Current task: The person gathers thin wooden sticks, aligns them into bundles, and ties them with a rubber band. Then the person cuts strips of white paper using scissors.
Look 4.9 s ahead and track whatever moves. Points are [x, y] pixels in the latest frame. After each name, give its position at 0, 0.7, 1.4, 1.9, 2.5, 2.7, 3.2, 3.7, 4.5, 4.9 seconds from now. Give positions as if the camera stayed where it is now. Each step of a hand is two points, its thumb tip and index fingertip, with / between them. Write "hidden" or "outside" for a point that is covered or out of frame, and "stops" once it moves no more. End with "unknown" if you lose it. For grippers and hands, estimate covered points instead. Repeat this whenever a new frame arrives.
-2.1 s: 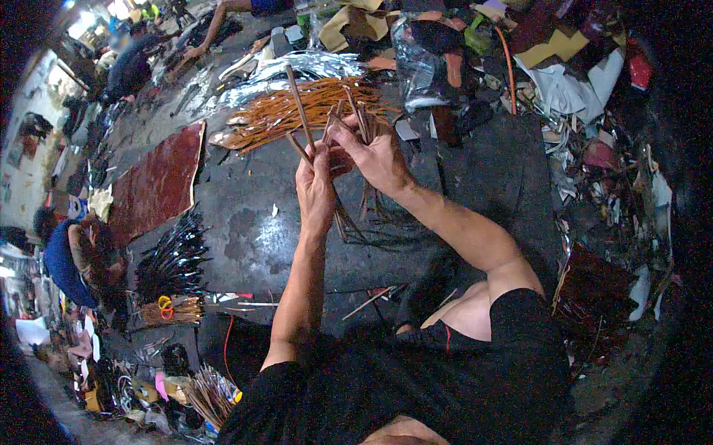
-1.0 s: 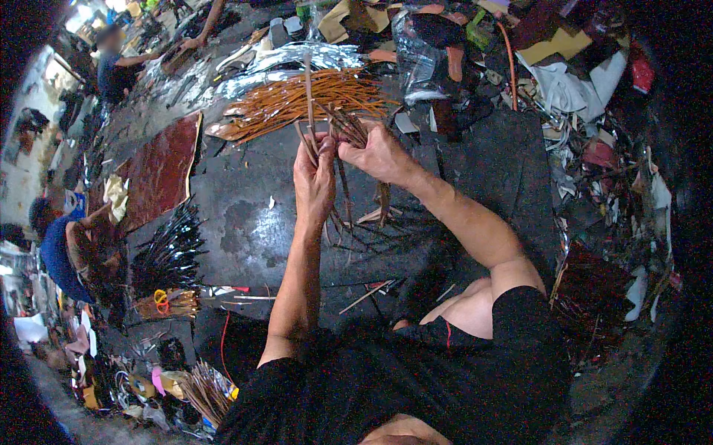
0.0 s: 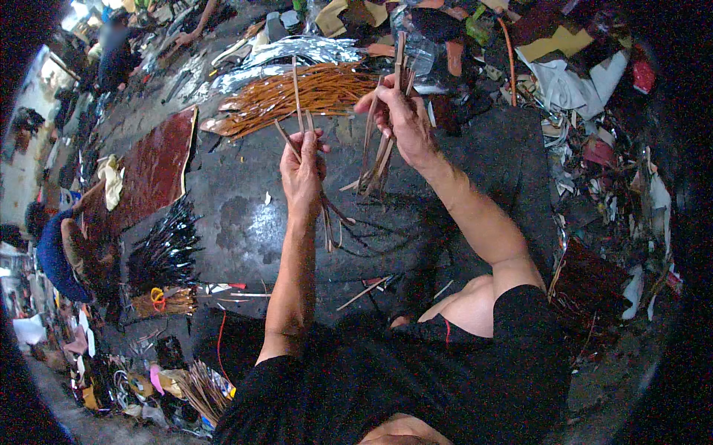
bundle of thin brown sticks: [390, 128] [385, 125] [386, 144] [381, 111] [383, 123] [368, 121] [338, 113] [297, 127] [306, 125] [276, 122]
left hand: [309, 135]/[317, 135] [329, 138]/[340, 137] [343, 148]/[348, 125] [343, 113]/[353, 88] [383, 140]/[364, 105] [402, 151]/[393, 128] [363, 74]/[357, 100] [268, 81]/[286, 96] [322, 116]/[320, 130] [283, 92]/[293, 119]
right hand: [380, 87]/[377, 92] [370, 82]/[364, 90] [341, 127]/[337, 128] [368, 71]/[361, 75] [360, 83]/[364, 96] [351, 92]/[353, 98] [331, 185]/[332, 173] [346, 183]/[354, 183] [336, 181]/[338, 155] [319, 202]/[328, 196]

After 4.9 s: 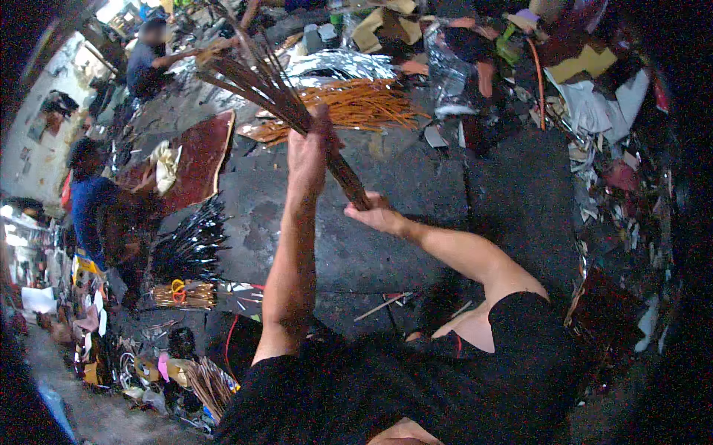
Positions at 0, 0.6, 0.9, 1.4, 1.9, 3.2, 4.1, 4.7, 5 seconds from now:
bundle of thin brown sticks: [312, 133] [318, 170] [332, 166] [338, 167] [333, 175] [362, 186] stops
left hand: [319, 106]/[328, 132] [345, 158]/[336, 157] [361, 155]/[351, 149] [363, 153]/[360, 148] [264, 145]/[276, 149] [179, 423]/[173, 421] [248, 437]/[236, 440] [229, 440]/[231, 442] [236, 436]/[233, 436]
right hand: [348, 213]/[357, 208] [341, 212]/[350, 206] [340, 214]/[348, 208] [340, 214]/[344, 207] [398, 192]/[398, 180] [416, 149]/[416, 142] stops

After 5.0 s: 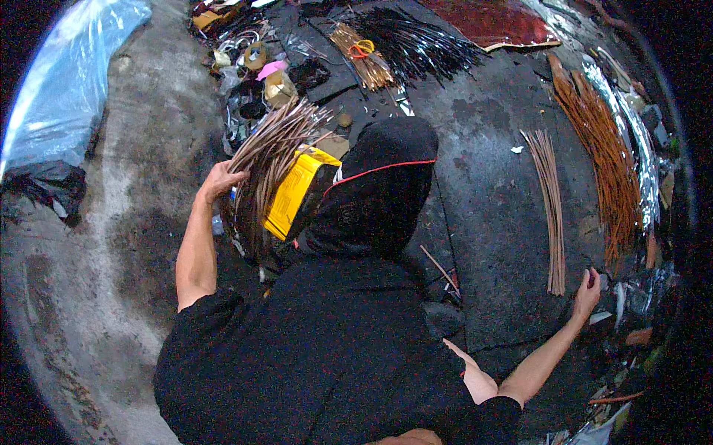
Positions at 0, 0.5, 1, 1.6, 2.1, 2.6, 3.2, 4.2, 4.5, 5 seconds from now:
bundle of thin brown sticks: [234, 169] [157, 130] outside [596, 147] [557, 185] [554, 175] [575, 220] [542, 201] stops
left hand: [244, 172]/[242, 168] [171, 119]/[166, 126] outside [635, 145]/[637, 145] [586, 218]/[591, 208] [590, 193]/[588, 187] [599, 245]/[597, 242] [531, 139]/[520, 149] [519, 173]/[518, 177] [525, 177]/[524, 180]
right hand: [589, 272]/[594, 268] [591, 268]/[596, 264] [583, 199]/[592, 179] [548, 206]/[551, 203] [507, 222]/[515, 222] [501, 216]/[517, 218] [589, 240]/[649, 212] [539, 260]/[563, 250] [542, 255]/[560, 250] [548, 235]/[552, 233]

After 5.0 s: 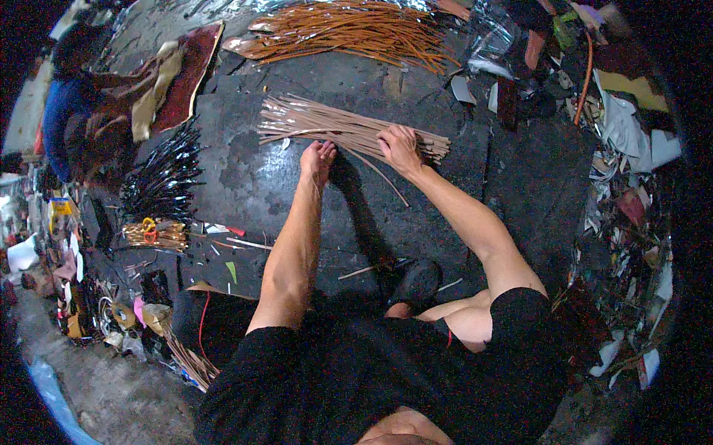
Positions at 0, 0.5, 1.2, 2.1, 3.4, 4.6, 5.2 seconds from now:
bundle of thin brown sticks: hidden hidden hidden [221, 391] [182, 429] [51, 106] [89, 56]
left hand: [316, 141]/[320, 140] [295, 128]/[300, 135] [122, 226]/[123, 217] [228, 390]/[214, 390] [178, 414]/[180, 417] unknown
right hand: [382, 141]/[382, 135] [383, 160]/[381, 154] [394, 162]/[393, 155] [404, 164]/[402, 158] [350, 173]/[345, 166] [305, 412]/[251, 376] [464, 325]/[469, 328]

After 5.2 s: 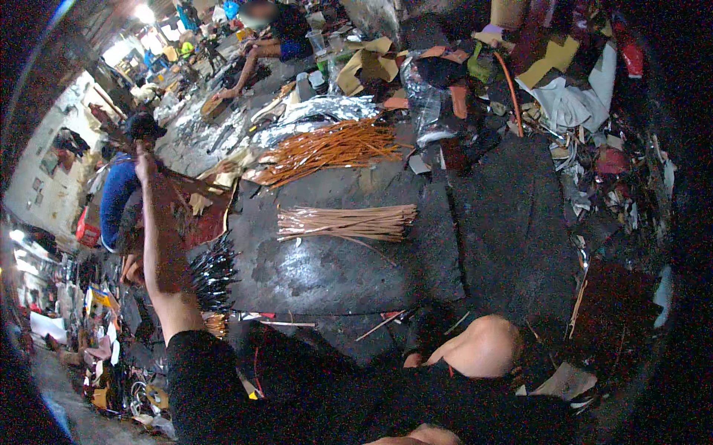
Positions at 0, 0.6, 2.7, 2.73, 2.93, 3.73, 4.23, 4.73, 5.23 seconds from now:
bundle of thin brown sticks: [156, 167] [250, 155] [325, 216] [324, 215] [323, 210] [335, 220] [335, 221] [293, 216] [303, 206]
left hand: [138, 141]/[150, 145] [236, 125]/[248, 134] [329, 199]/[321, 204] [329, 198]/[322, 203] [326, 195]/[323, 197] [341, 209]/[338, 200] [338, 211]/[339, 194] [276, 187]/[286, 185] [301, 174]/[300, 167]
right hand: [496, 357]/[504, 360] [491, 334]/[498, 332] [329, 247]/[326, 235] [329, 246]/[327, 235] [329, 245]/[323, 230] [311, 177]/[297, 162] [324, 161]/[319, 165] [363, 123]/[351, 122] [310, 192]/[310, 175]

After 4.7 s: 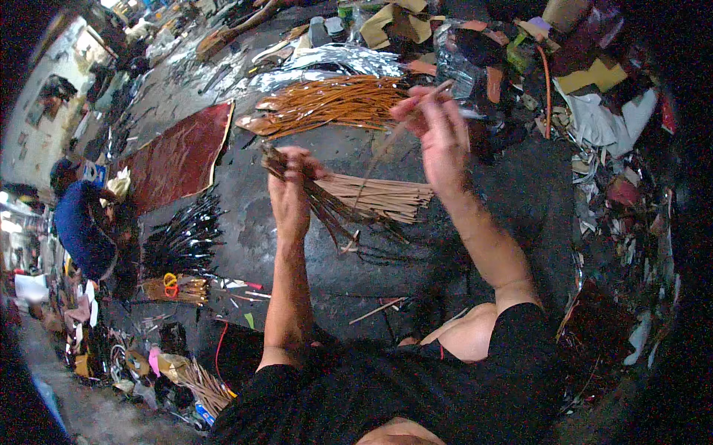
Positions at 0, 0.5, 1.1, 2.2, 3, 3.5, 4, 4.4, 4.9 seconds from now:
bundle of thin brown sticks: [306, 189] [320, 178] [293, 135] [346, 198] stops
few loose brown strips: hidden hidden hidden hidden hidden hidden [278, 415] [236, 392] [255, 414]
left hand: [296, 156]/[307, 153] [333, 143]/[331, 132] [277, 89]/[280, 99] [287, 200]/[286, 204] [235, 397]/[235, 391] [259, 421]/[255, 416] [277, 417]/[271, 414] [230, 396]/[228, 392] [242, 410]/[242, 402]
right hand: [434, 97]/[415, 91] [343, 172]/[344, 146] [329, 203]/[331, 198] [378, 224]/[373, 193] [380, 208]/[376, 192] [379, 207]/[374, 193] [378, 201]/[372, 189] stops

